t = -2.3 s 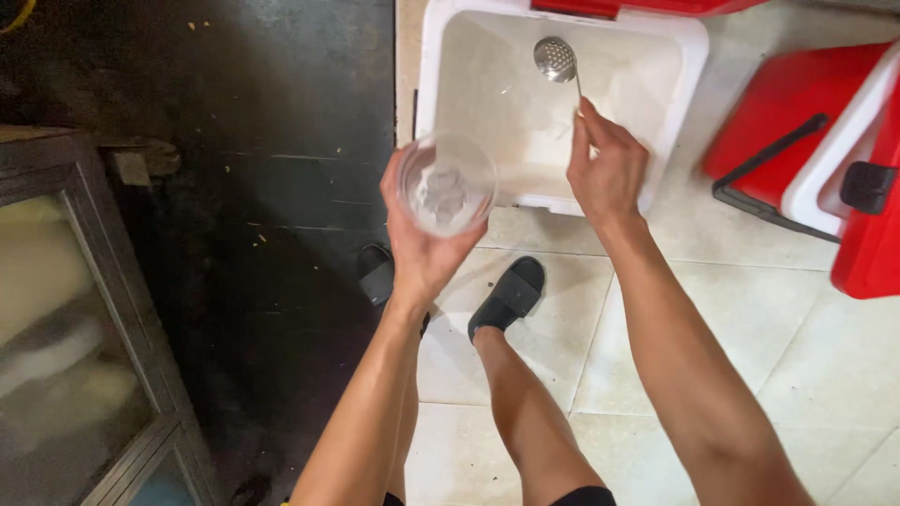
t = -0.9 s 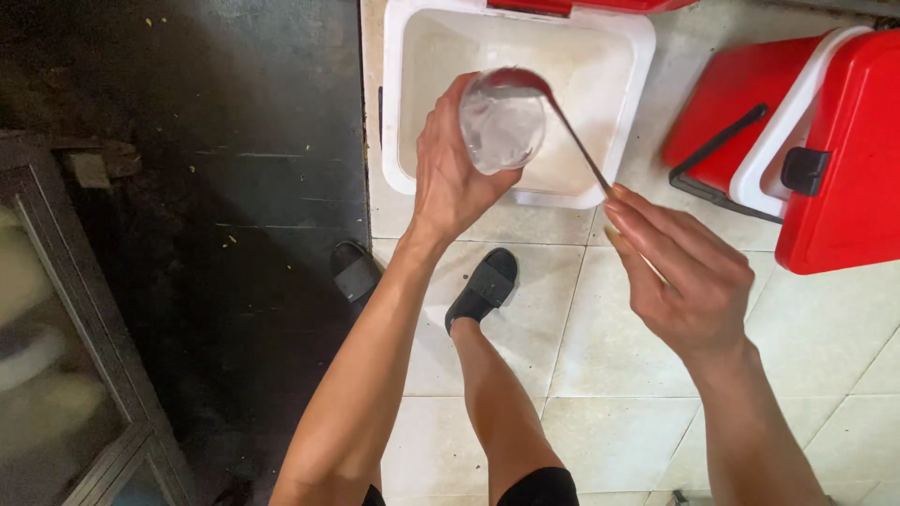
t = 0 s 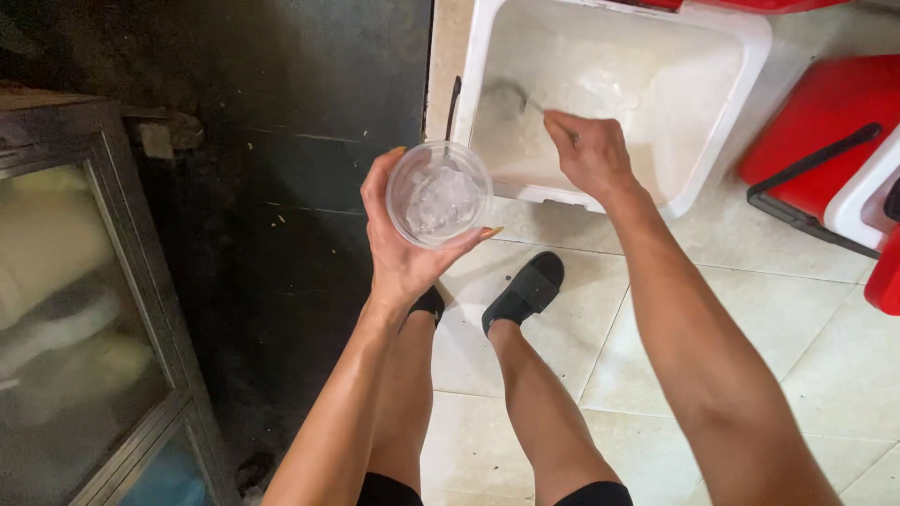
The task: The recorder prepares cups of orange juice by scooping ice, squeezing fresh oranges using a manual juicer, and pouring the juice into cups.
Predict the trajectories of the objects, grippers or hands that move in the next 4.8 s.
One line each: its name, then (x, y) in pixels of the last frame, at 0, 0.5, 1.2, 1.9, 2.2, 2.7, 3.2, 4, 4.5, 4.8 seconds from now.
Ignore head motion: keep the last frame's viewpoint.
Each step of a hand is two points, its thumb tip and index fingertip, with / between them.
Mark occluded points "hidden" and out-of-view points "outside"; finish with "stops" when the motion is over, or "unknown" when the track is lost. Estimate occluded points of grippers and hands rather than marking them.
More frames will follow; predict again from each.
clear plastic cup: (439, 194) (484, 172) (627, 136) (623, 149) (627, 169) (625, 399) outside outside outside outside
perforated metal ladle: (526, 103) (608, 149) (790, 143) (722, 106) (722, 106) hidden hidden hidden hidden hidden
red cooler lid: (710, 4) (710, 4) (710, 4) (710, 4) (710, 4) (678, 13) hidden hidden hidden hidden
left hand: (492, 233)/(398, 152) (520, 208)/(445, 120) (630, 190)/(603, 76) (628, 203)/(612, 81) (622, 217)/(613, 103) (691, 445)/(502, 305) outside outside outside outside
right hand: (552, 121)/(552, 109) (676, 146)/(653, 146) (753, 287)/(772, 257) (760, 92)/(777, 52) (812, 69)/outside (768, 103)/outside (292, 449)/(266, 402) outside outside outside

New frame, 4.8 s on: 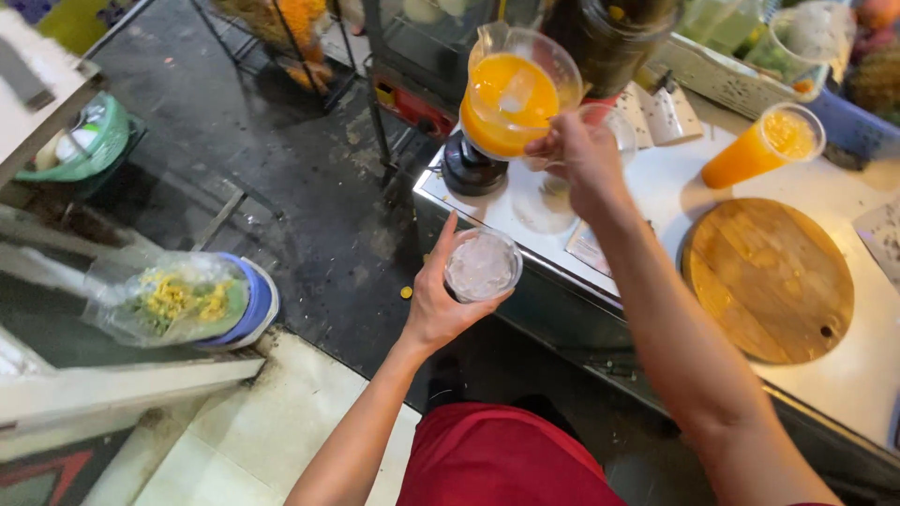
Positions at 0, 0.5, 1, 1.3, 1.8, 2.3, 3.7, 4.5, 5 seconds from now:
clear plastic cup: (481, 267) (733, 265) (874, 278) (846, 273) (848, 277) (845, 280) (861, 280) (717, 242) (716, 322)
clear juicer pitcher: (517, 96) (896, 204) outside outside outside outside outside (804, 236) (710, 202)
left hand: (502, 294)/(449, 212) (741, 306)/(725, 200) (872, 318)/(868, 212) (833, 309)/(847, 244) (839, 319)/(847, 248) (834, 322)/(845, 249) (871, 327)/(864, 242) (756, 276)/(720, 208) (726, 355)/(728, 280)
right hand: (561, 118)/(547, 139) outside outside outside outside outside outside (850, 242)/(828, 265) (771, 240)/(768, 236)

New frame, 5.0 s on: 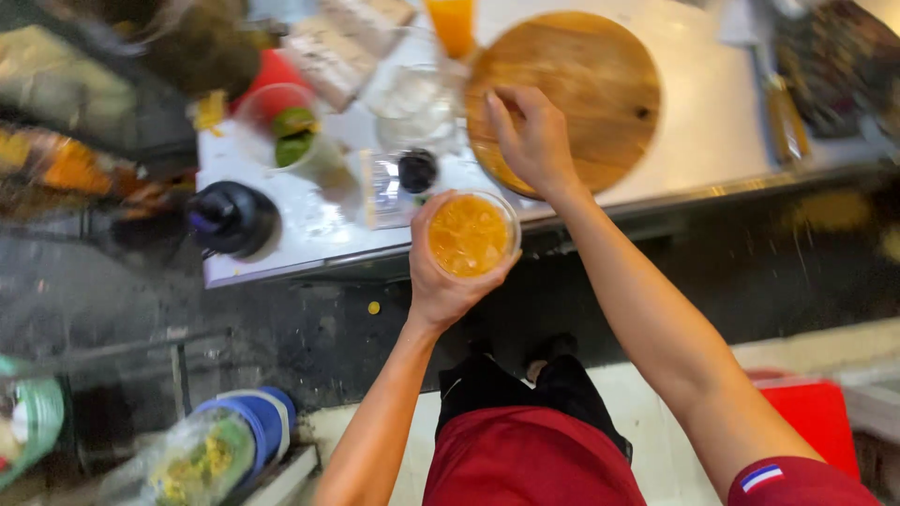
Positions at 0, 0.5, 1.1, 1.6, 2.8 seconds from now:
clear plastic cup: (471, 236) outside (848, 418) (822, 411) (809, 397)
perforated metal ladle: hidden hidden hidden (811, 442) (733, 404)
red cooler lid: (807, 422) (807, 422) (822, 443) outside outside
left hand: (508, 253)/(444, 195) outside (842, 447)/(858, 400) (818, 435)/(833, 395) (807, 422)/(815, 379)
right hand: (493, 99)/(497, 91) (826, 451)/(807, 438) (757, 452)/(750, 446) (835, 454)/(826, 447) (741, 429)/(733, 427)

